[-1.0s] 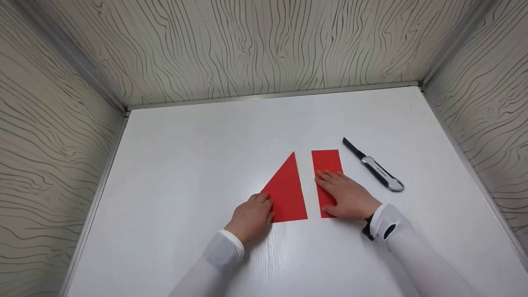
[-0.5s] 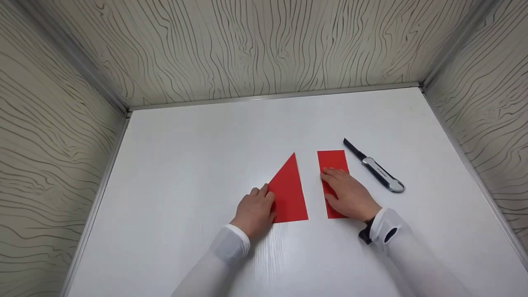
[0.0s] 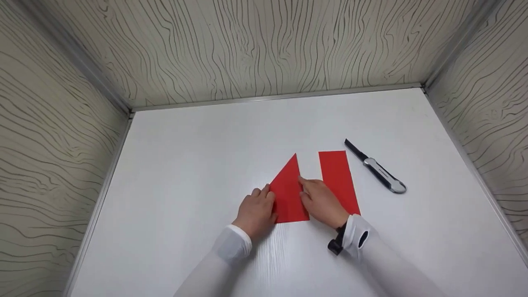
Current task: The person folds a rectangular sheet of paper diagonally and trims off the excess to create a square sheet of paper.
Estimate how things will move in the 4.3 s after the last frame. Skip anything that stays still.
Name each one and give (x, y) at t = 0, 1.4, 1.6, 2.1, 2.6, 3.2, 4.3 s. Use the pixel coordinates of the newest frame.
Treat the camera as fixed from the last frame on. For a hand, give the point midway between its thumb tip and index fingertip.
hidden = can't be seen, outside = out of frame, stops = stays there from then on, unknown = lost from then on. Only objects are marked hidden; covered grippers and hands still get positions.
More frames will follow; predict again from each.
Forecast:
left hand: (281, 215) (280, 197) (271, 192) (258, 185) stops
right hand: (305, 193) (316, 182) (318, 181) (322, 186) (320, 189) (320, 194) (317, 186)

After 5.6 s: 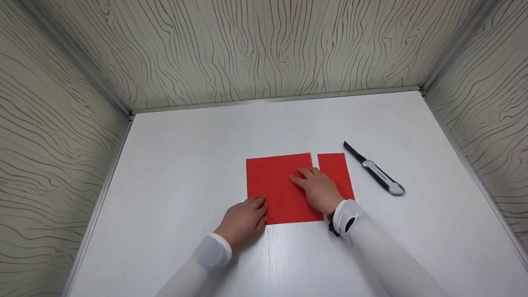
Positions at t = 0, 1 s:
right hand: (304, 192) (278, 217)

